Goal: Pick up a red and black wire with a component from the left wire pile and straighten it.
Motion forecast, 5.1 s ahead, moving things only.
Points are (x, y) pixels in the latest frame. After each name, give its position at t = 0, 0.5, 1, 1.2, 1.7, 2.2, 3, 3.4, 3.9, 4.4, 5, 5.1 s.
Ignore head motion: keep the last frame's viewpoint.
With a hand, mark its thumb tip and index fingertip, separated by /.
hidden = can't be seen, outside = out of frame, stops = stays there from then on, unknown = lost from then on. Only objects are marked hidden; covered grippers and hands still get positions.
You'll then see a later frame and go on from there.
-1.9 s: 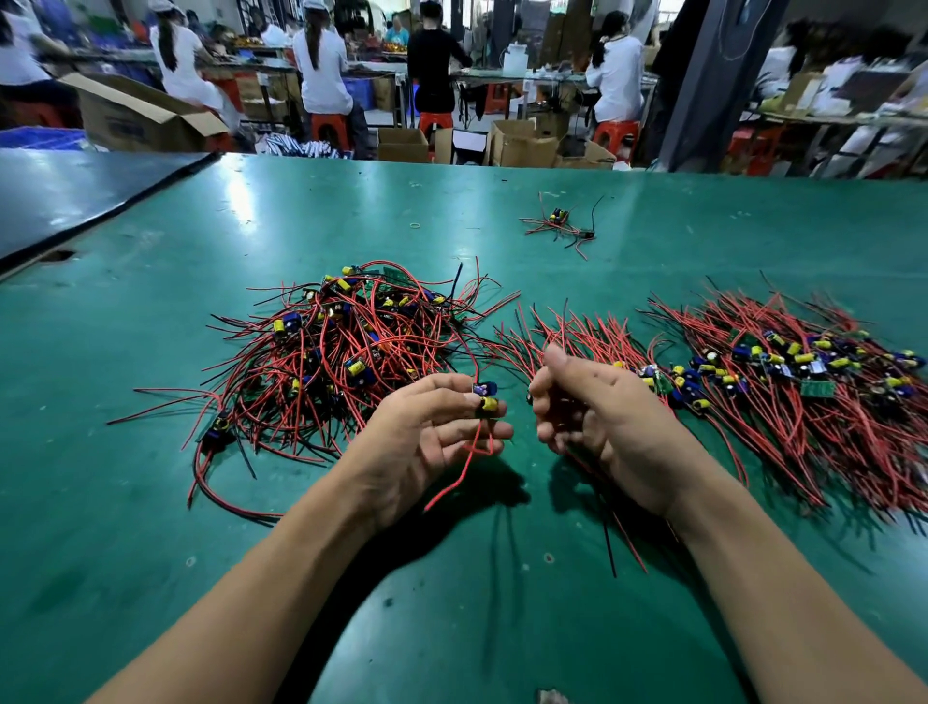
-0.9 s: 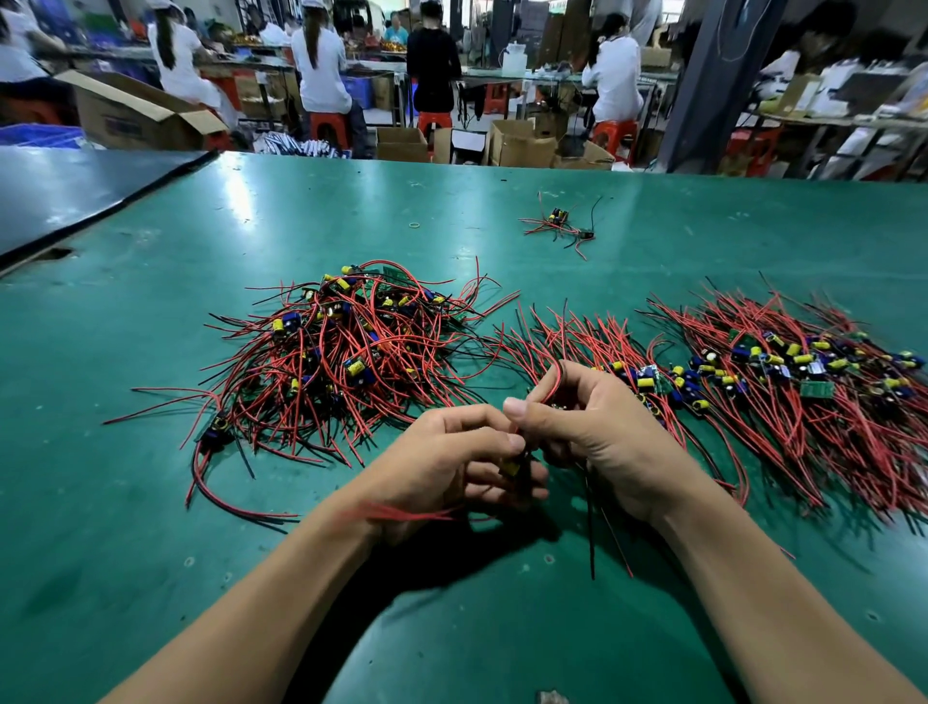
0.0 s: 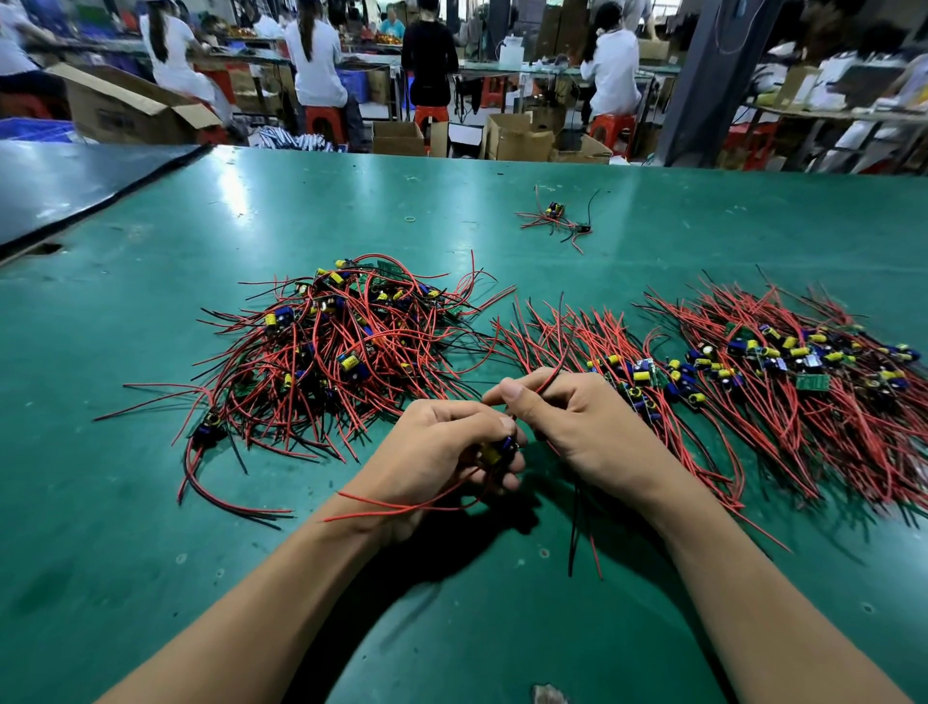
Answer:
red and black wire with component: (496, 454) (489, 467) (484, 460) (483, 456) (499, 466) (473, 464) (491, 453) (484, 459) (461, 415) (489, 356) (515, 424) (513, 423)
left hand: (507, 426)/(522, 446) (520, 420)/(527, 439) (513, 418)/(522, 431) (516, 414)/(527, 429) (531, 424)/(541, 441) (504, 419)/(516, 432) (526, 414)/(540, 434) (520, 420)/(531, 439) (458, 370)/(471, 378) (457, 354)/(456, 345) (512, 410)/(510, 414) (513, 417)/(515, 414)
right hand: (504, 383)/(490, 410) (518, 358)/(510, 403) (499, 382)/(483, 396) (518, 355)/(504, 376) (578, 320)/(554, 358) (504, 374)/(496, 394) (582, 324)/(583, 344) (604, 315)/(570, 363) (504, 390)/(504, 384) (508, 357)/(506, 380) (504, 384)/(523, 407) (507, 379)/(529, 405)

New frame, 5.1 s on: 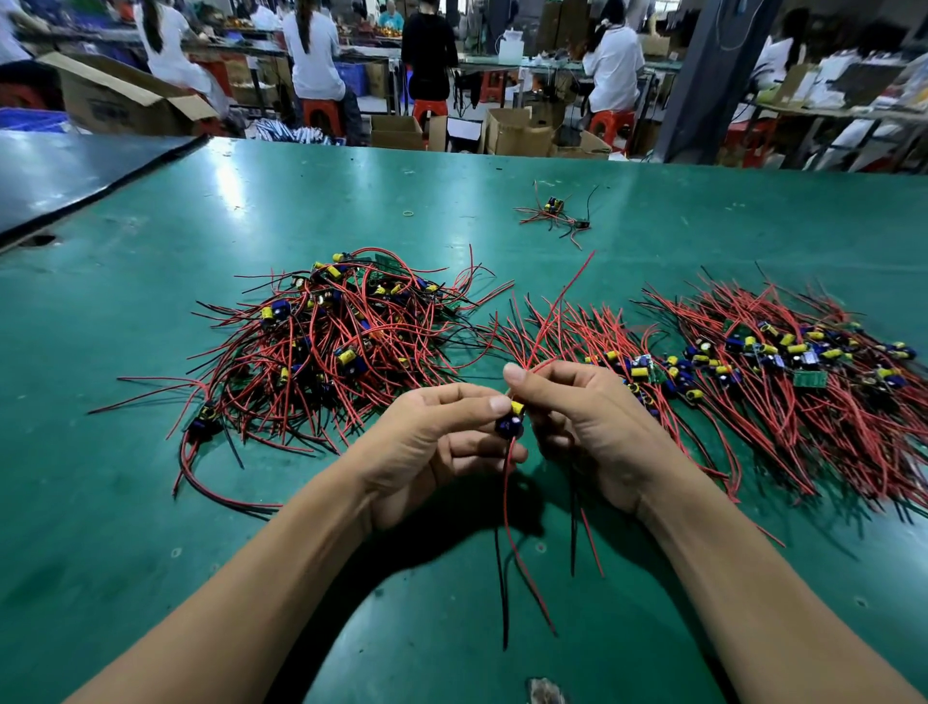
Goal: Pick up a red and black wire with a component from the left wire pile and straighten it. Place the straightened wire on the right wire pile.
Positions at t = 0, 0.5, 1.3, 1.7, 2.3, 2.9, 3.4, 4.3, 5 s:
red and black wire with component: (510, 418) (507, 420) (494, 444) (501, 443) (510, 471) (493, 481) (479, 465) (473, 470) (481, 409)
left hand: (511, 412)/(513, 409) (508, 422)/(499, 407) (503, 418)/(520, 428) (518, 417)/(529, 433) (520, 420)/(535, 433) (528, 446)/(523, 457) (515, 425)/(510, 439) (516, 436)/(513, 449) (465, 372)/(501, 367)
right hand: (505, 374)/(527, 401) (503, 388)/(517, 407) (489, 387)/(474, 390) (510, 358)/(487, 385) (515, 346)/(496, 393) (545, 340)/(521, 379) (488, 379)/(474, 412) (582, 319)/(568, 366) (470, 418)/(487, 399)

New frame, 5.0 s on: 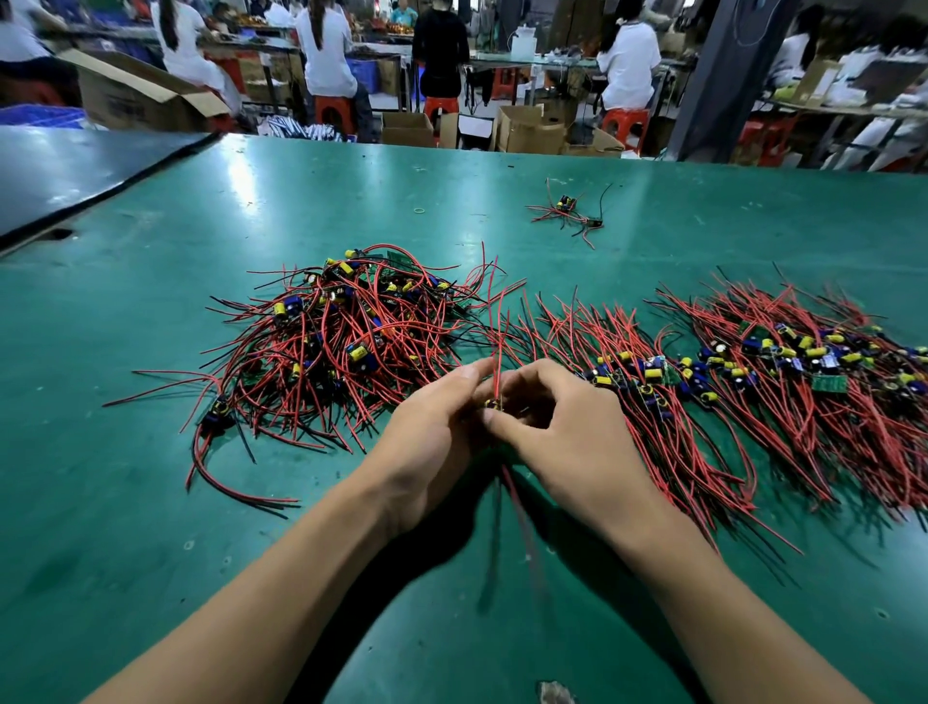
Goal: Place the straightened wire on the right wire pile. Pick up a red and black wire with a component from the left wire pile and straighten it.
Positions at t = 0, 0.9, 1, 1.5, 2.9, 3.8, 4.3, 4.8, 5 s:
red and black wire with component: (493, 408) (562, 398) (563, 398) (566, 397) hidden hidden hidden hidden hidden
red and black wire with component: (361, 357) (384, 370) (388, 372) (433, 382) (513, 425) (506, 458) (508, 477) (502, 473) (500, 474)
left hand: (478, 371)/(513, 365) (401, 341)/(398, 354) (419, 347)/(414, 363) (459, 372)/(446, 385) (534, 434)/(532, 427) (519, 423)/(526, 434) (527, 440)/(530, 453) (520, 430)/(524, 449) (523, 432)/(519, 451)
right hand: (482, 417)/(500, 398) (526, 385)/(524, 388) (525, 384)/(524, 388) (526, 380)/(524, 382) (517, 367)/(543, 418) (524, 368)/(513, 396) (576, 328)/(566, 379) (513, 383)/(518, 407) (530, 374)/(538, 408)

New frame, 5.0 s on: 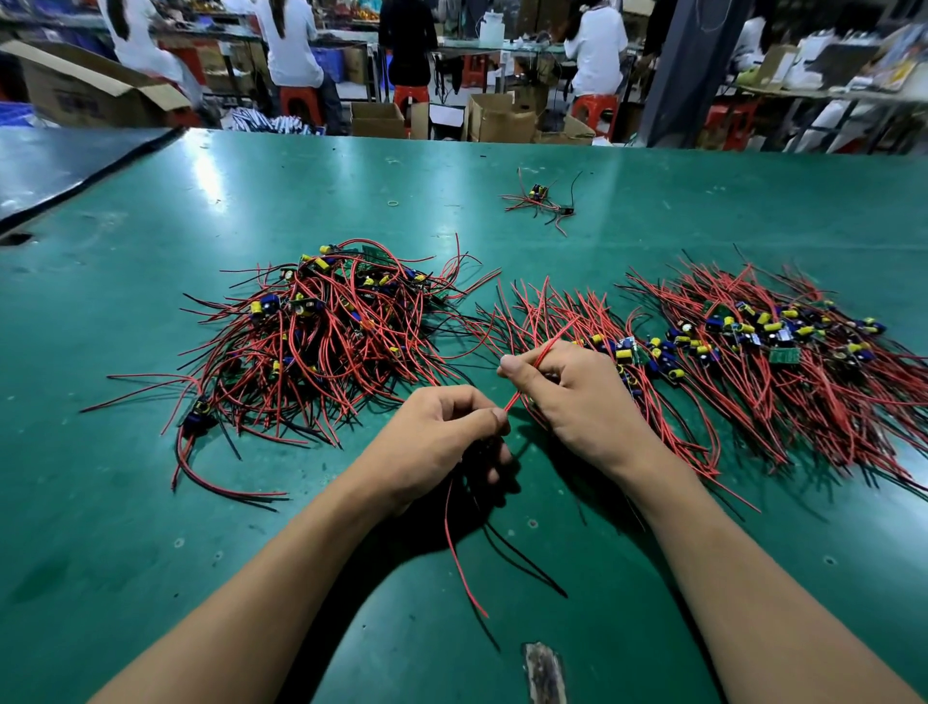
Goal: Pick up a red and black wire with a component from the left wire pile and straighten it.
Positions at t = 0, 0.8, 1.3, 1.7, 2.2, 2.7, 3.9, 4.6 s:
red and black wire with component: (483, 456) (479, 454) (481, 457) (484, 454) (440, 368) (462, 353) (474, 423) (473, 436)
left hand: (503, 415)/(500, 433) (498, 409)/(499, 429) (505, 415)/(503, 434) (515, 416)/(511, 438) (432, 333)/(441, 345) (446, 334)/(450, 340) (501, 409)/(486, 388) (490, 400)/(498, 407)
right hand: (508, 360)/(517, 392) (523, 339)/(543, 387) (544, 330)/(545, 359) (578, 305)/(577, 347) (507, 359)/(515, 357) (489, 350)/(481, 336) (496, 356)/(490, 384) (480, 376)/(494, 402)

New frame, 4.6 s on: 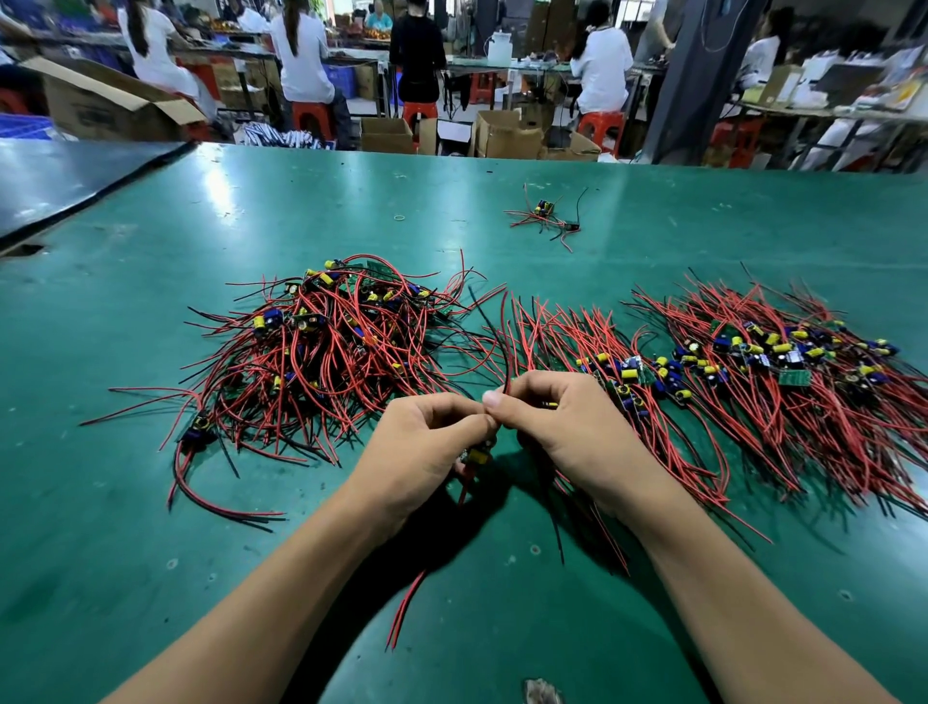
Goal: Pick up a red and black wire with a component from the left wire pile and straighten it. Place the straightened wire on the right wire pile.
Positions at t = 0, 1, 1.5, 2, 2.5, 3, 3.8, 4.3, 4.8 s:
red and black wire with component: (473, 457) (485, 456) (467, 469) (479, 476) (471, 475) (504, 408) (522, 406) (523, 413) (529, 411)
red and black wire with component: (309, 321) (309, 321) (309, 321) (309, 321) (309, 321) (309, 321) (309, 321) (328, 324) (466, 365)
left hand: (491, 421)/(499, 428) (512, 424)/(520, 439) (504, 435)/(512, 446) (517, 442)/(520, 459) (508, 438)/(511, 453) (454, 365)/(489, 380) (355, 363)/(313, 332) (405, 364)/(414, 383) (505, 430)/(498, 450)
right hand: (481, 396)/(494, 422) (511, 350)/(501, 366) (509, 365)/(489, 392) (560, 337)/(539, 367) (579, 325)/(570, 360) (472, 414)/(492, 389) (493, 396)/(499, 394) (489, 400)/(494, 400) (496, 390)/(486, 343)

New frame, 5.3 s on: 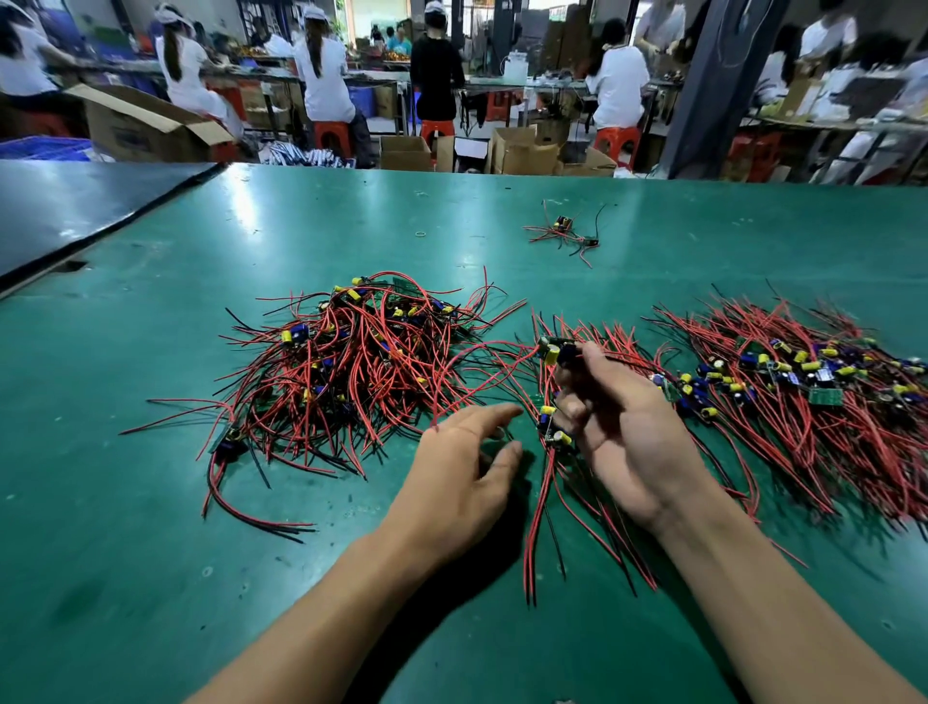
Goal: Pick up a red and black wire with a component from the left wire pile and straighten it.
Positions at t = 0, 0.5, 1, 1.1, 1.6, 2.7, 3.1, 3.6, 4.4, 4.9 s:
red and black wire with component: (560, 351) (603, 351) (511, 442) (515, 446) (511, 463) (507, 494) (506, 493) (503, 493) (495, 459) (483, 392)
left hand: (516, 435)/(522, 407) (479, 387)/(501, 405) (516, 412)/(515, 419) (515, 415)/(515, 421) (516, 435)/(533, 455) (533, 450)/(530, 484) (530, 440)/(537, 463) (536, 454)/(539, 480) (506, 410)/(514, 431) (466, 369)/(470, 376)
right hand: (582, 346)/(562, 355) (608, 334)/(585, 355) (513, 391)/(523, 434) (512, 392)/(530, 429) (511, 399)/(496, 418) (597, 339)/(586, 397) (537, 372)/(524, 409) (577, 363)/(568, 392) (546, 387)/(544, 392) (494, 411)/(506, 435)

